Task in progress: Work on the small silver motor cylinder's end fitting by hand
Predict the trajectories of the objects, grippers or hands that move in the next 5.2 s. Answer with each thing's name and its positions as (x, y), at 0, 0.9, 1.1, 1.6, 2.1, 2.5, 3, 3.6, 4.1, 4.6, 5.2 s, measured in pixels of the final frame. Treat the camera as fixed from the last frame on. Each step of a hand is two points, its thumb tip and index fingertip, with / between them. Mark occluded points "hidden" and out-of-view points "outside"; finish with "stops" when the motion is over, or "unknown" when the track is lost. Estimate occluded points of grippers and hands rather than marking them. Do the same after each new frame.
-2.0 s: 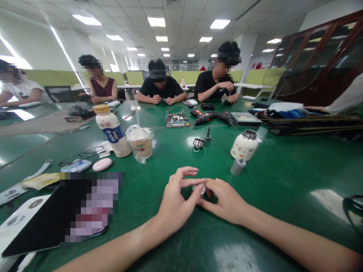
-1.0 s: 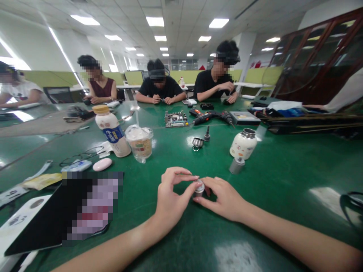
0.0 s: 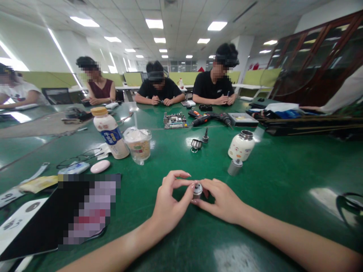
tiny dark screw: hidden hidden (193, 180) hidden hidden hidden hidden hidden hidden (192, 176) (184, 183)
left hand: (192, 186)/(193, 182) (186, 180)/(182, 172) (190, 180)/(182, 172) (194, 187)/(195, 179) (195, 188)/(197, 179) (192, 180)/(188, 177) (185, 181)/(182, 173) (194, 186)/(195, 180) (196, 188)/(198, 179) (190, 177)/(185, 174) (177, 174)/(179, 192)

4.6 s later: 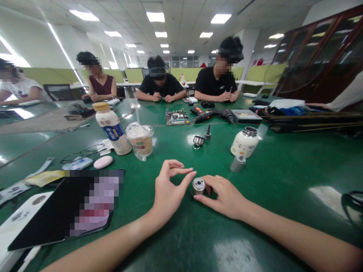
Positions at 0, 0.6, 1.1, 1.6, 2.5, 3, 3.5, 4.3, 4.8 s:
tiny dark screw: (195, 172) (187, 179) (187, 179) hidden hidden hidden hidden hidden hidden
left hand: (192, 173)/(188, 170) (179, 170)/(181, 188) (190, 181)/(191, 176) (198, 181)/(189, 173) (200, 183)/(201, 175) (190, 175)/(186, 167) (189, 176)/(186, 170) (198, 183)/(201, 175) (198, 181)/(201, 177)

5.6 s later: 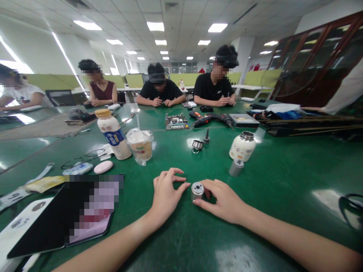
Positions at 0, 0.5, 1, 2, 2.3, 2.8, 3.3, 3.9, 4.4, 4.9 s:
left hand: (187, 182)/(183, 175) (198, 187)/(192, 178) (195, 182)/(194, 175) (198, 187)/(193, 179) (196, 189)/(200, 182) (197, 186)/(201, 180) (193, 180)/(188, 176) (188, 178)/(183, 171) (197, 186)/(196, 174) (196, 190)/(199, 168)

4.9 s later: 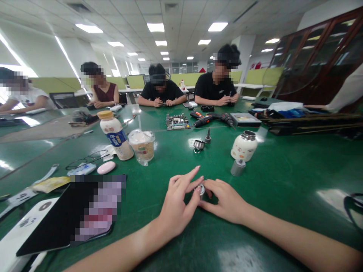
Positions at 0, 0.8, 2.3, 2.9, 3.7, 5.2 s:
left hand: (198, 190)/(200, 168) (190, 176)/(184, 165) (195, 187)/(200, 180) (187, 174)/(184, 172) (195, 185)/(191, 178) (200, 200)/(201, 185)
right hand: (196, 202)/(201, 196) (196, 203)/(200, 195) (196, 203)/(201, 196) (196, 203)/(200, 196) (196, 203)/(200, 195) (196, 187)/(193, 186)

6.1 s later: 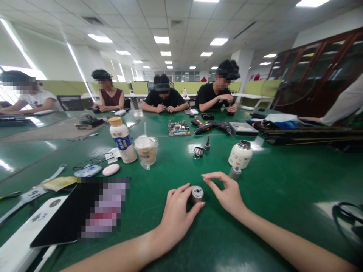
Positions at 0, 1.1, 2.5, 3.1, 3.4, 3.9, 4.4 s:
right hand: (205, 180)/(203, 180) (197, 191)/(203, 183) (198, 189)/(198, 188) (198, 190)/(201, 184) (204, 180)/(206, 177) (202, 182)/(204, 180) (201, 187)/(201, 188)

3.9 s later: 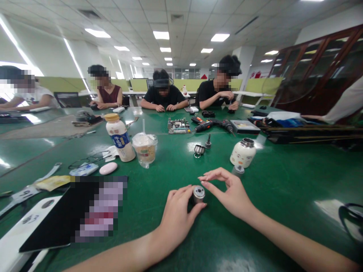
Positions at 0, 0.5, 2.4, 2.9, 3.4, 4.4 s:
right hand: (204, 182)/(206, 180) (203, 187)/(202, 189) unknown

